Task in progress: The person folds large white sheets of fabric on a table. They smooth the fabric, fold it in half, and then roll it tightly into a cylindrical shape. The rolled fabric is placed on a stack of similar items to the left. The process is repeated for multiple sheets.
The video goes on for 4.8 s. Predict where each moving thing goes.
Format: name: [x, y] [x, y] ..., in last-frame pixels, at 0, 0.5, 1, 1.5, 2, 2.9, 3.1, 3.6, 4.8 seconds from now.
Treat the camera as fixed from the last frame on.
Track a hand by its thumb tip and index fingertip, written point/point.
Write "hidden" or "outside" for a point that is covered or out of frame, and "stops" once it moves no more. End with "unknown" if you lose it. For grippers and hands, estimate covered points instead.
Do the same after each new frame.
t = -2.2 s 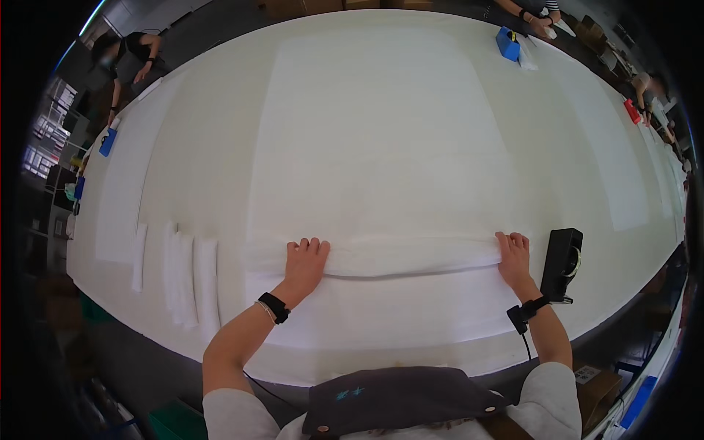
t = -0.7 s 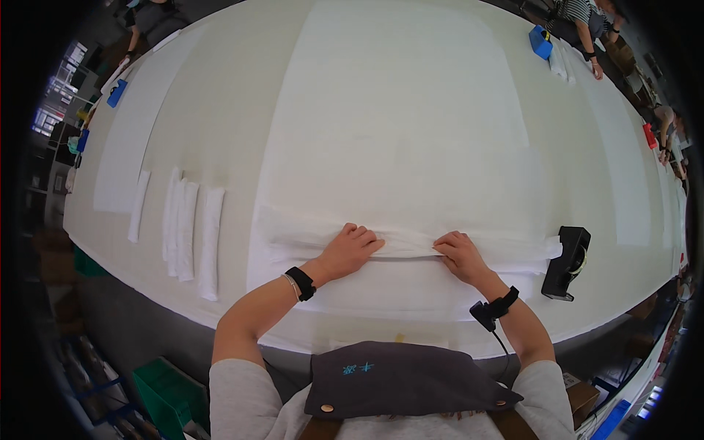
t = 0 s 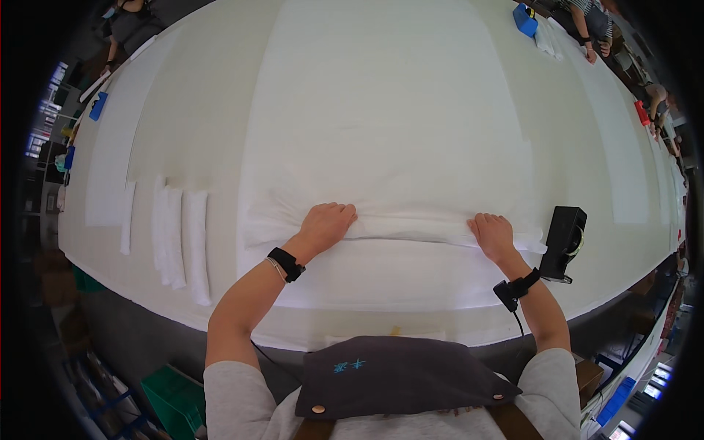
white fabric sheet: [405, 223] [388, 230] [384, 232] [389, 235] [392, 233] [391, 243] [393, 245] [405, 246] [389, 258]
left hand: [353, 218]/[346, 219] [280, 240]/[289, 227] [272, 238]/[286, 223] [286, 253]/[288, 240] [289, 240]/[287, 236] [273, 254]/[267, 259] [271, 251]/[267, 252] [278, 245]/[274, 249] [359, 263]/[351, 262]
right hand: [471, 222]/[479, 224] [484, 223]/[490, 226] [485, 222]/[488, 224] [491, 240]/[490, 233] [484, 241]/[489, 243] [508, 237]/[514, 239] [510, 237]/[519, 243] [520, 228]/[525, 240] [414, 279]/[420, 261]

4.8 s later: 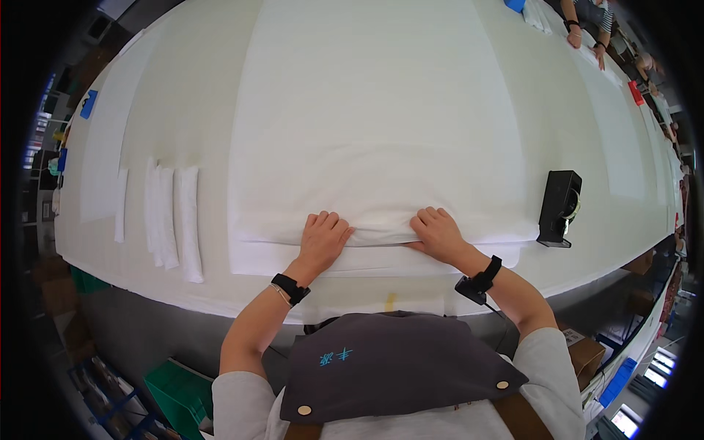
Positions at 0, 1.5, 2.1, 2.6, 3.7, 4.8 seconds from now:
white fabric sheet: [383, 223] [379, 219] [408, 216] [422, 219] [412, 260] [419, 268]
left hand: [352, 229]/[344, 229] [307, 241]/[309, 234] [355, 210]/[343, 184] [382, 237]/[401, 217] [367, 281]/[395, 265] [380, 294]/[405, 276]
right hand: [410, 245]/[415, 226] [352, 229]/[348, 213] [333, 247]/[337, 216] [381, 277]/[380, 263] [453, 265]/[463, 253] [453, 266]/[465, 259]

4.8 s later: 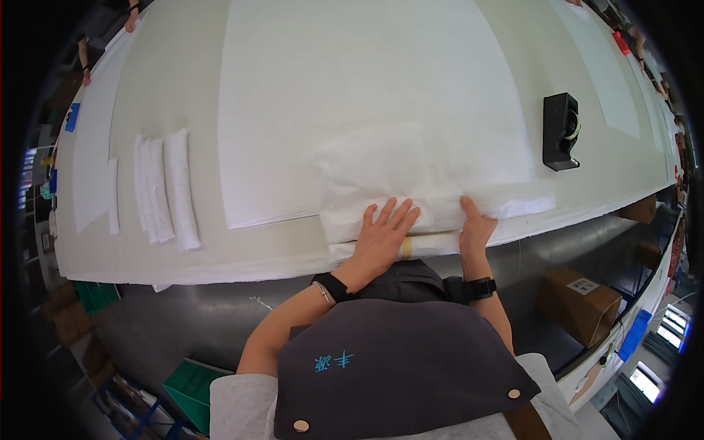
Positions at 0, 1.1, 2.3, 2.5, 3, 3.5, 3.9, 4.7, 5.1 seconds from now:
white fabric sheet: [429, 200] [395, 200] [382, 190] [376, 187] [380, 191] [382, 194] [385, 198] [393, 197] [395, 193]
left hand: [392, 234]/[415, 209] [382, 208]/[377, 189] [400, 222]/[390, 200] [397, 223]/[389, 200] [392, 228]/[386, 205] [385, 226]/[384, 209] [360, 215]/[356, 200] [392, 241]/[408, 219] [376, 238]/[401, 224]
right hand: [464, 195]/[475, 188] [444, 228]/[416, 211] [330, 110]/[327, 105] [317, 109]/[334, 103] [326, 136]/[307, 144] [357, 92]/[354, 94] [411, 240]/[396, 205] [411, 240]/[397, 202] [418, 150]/[416, 131]

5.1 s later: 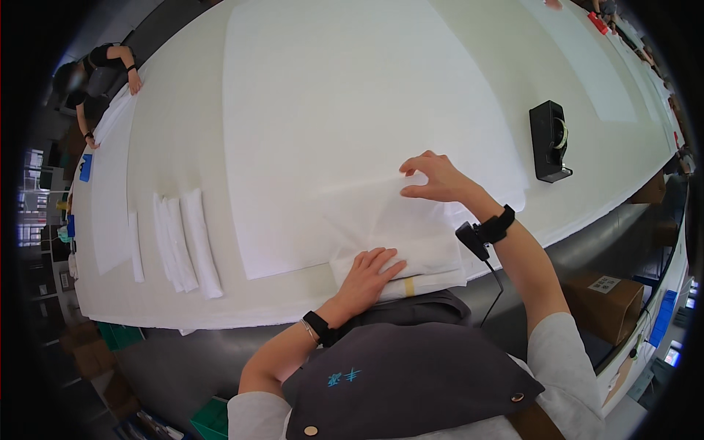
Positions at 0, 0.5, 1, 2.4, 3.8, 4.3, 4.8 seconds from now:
white fabric sheet: [394, 234] [381, 236] [390, 191] [382, 183] [362, 194] stops
left hand: [382, 278]/[404, 263] [382, 283]/[401, 261] [362, 234]/[387, 215] [360, 189]/[347, 170] [376, 238]/[370, 208] [369, 242]/[370, 215] [368, 230]/[363, 207]
right hand: [409, 192]/[406, 173] [361, 175]/[358, 170] [430, 209]/[439, 192] [403, 217]/[397, 185] [393, 231]/[375, 204] [395, 229]/[378, 210] [383, 220]/[377, 204]

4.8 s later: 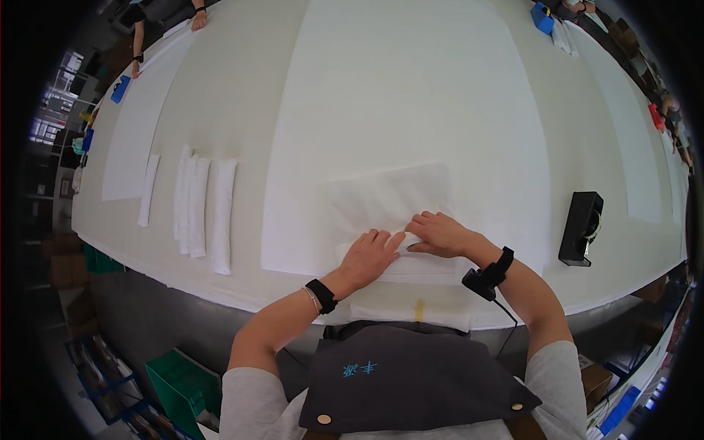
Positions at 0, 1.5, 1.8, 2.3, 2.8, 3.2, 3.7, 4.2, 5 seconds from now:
white fabric sheet: [396, 220] [398, 221] [401, 215] [399, 206] [398, 198] [396, 201] [388, 198] [395, 264] [406, 251]
left hand: [395, 257]/[398, 234] [381, 234]/[385, 217] [389, 247]/[395, 222] [386, 229]/[375, 222] [375, 191]/[367, 193] [376, 202]/[368, 200] [356, 224]/[354, 204] [358, 295]/[367, 270] [403, 287]/[399, 282]
right hand: [412, 252]/[411, 234] [421, 207]/[418, 207] [438, 196]/[433, 193] [422, 206]/[431, 208] [422, 177]/[430, 180] [423, 218]/[422, 192] [416, 202]/[421, 190] [445, 258]/[437, 247] [440, 204]/[429, 187]

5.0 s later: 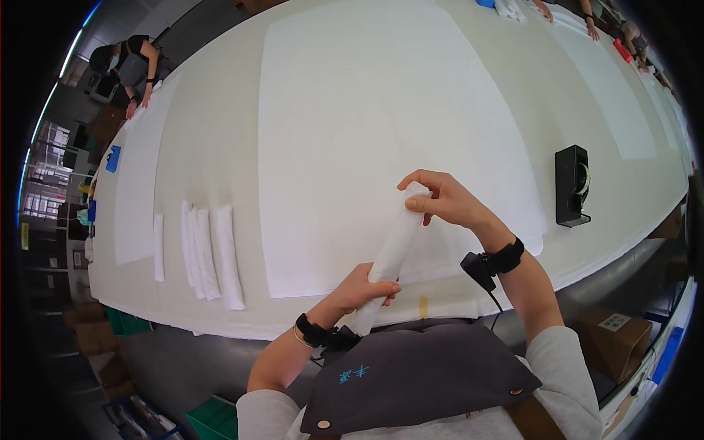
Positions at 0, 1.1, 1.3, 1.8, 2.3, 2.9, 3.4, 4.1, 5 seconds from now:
white fabric sheet: [393, 253] [401, 271] [400, 275] [400, 262] [398, 260] [383, 232] [342, 212] [313, 228] [333, 232]
left hand: [399, 287]/[396, 283] [394, 312]/[400, 306] [394, 317]/[398, 312] [394, 307]/[403, 304] [397, 303]/[404, 299] [398, 264]/[393, 254] [364, 210]/[366, 210] [325, 218]/[327, 218] [345, 230]/[347, 229]
right hand: [411, 201]/[400, 189] [445, 173]/[452, 177] [446, 179]/[434, 177] [426, 184]/[430, 188] [427, 187]/[422, 189] [406, 166]/[411, 174] [374, 237]/[391, 232] [534, 192]/[536, 197] [575, 227]/[573, 232]

